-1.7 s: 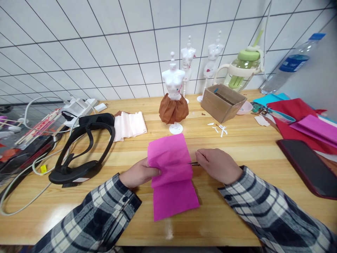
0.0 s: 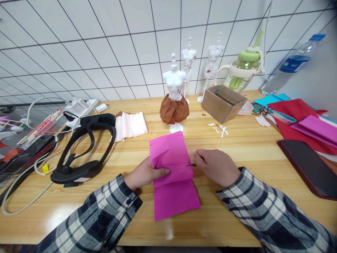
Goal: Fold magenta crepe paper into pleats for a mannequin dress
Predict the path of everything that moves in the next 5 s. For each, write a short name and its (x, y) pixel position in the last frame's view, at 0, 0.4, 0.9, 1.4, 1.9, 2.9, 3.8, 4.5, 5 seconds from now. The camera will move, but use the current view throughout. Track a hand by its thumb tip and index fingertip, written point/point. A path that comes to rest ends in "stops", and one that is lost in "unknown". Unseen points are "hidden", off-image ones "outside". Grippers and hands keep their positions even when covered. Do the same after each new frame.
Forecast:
thin metal tweezers: (193, 165) (192, 165) (191, 166) (190, 166) (190, 165) (186, 166) stops
right hand: (195, 155)/(200, 165) (195, 155)/(199, 165) (194, 156)/(199, 165) (194, 155)/(199, 165) (193, 155)/(198, 164) (191, 156)/(195, 163) stops

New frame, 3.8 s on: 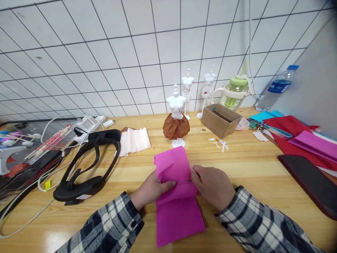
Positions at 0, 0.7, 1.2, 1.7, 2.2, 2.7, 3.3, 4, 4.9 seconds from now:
right hand: (194, 170)/(196, 180) (195, 170)/(199, 177) (195, 171)/(198, 178) (193, 171)/(198, 179) (193, 171)/(198, 179) (191, 173)/(194, 181) stops

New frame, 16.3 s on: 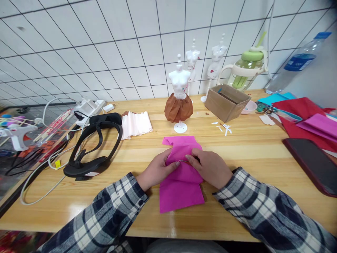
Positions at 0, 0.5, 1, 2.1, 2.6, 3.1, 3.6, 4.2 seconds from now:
left hand: (182, 162)/(183, 153) (183, 166)/(183, 153) (183, 167)/(184, 153) (181, 162)/(179, 146) (181, 161)/(177, 143) (182, 162)/(179, 144) stops
right hand: (188, 156)/(193, 162) (183, 158)/(190, 164) (182, 160)/(189, 165) (185, 157)/(192, 163) (186, 156)/(193, 162) (184, 156)/(190, 163) stops

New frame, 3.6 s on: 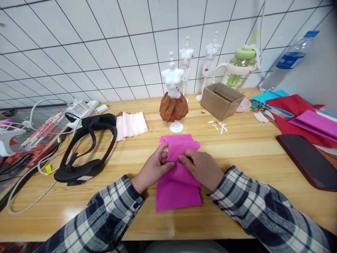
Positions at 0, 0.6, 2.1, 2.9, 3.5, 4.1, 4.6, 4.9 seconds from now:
left hand: (180, 164)/(176, 144) (179, 164)/(177, 146) (177, 161)/(172, 145) (176, 162)/(178, 148) stops

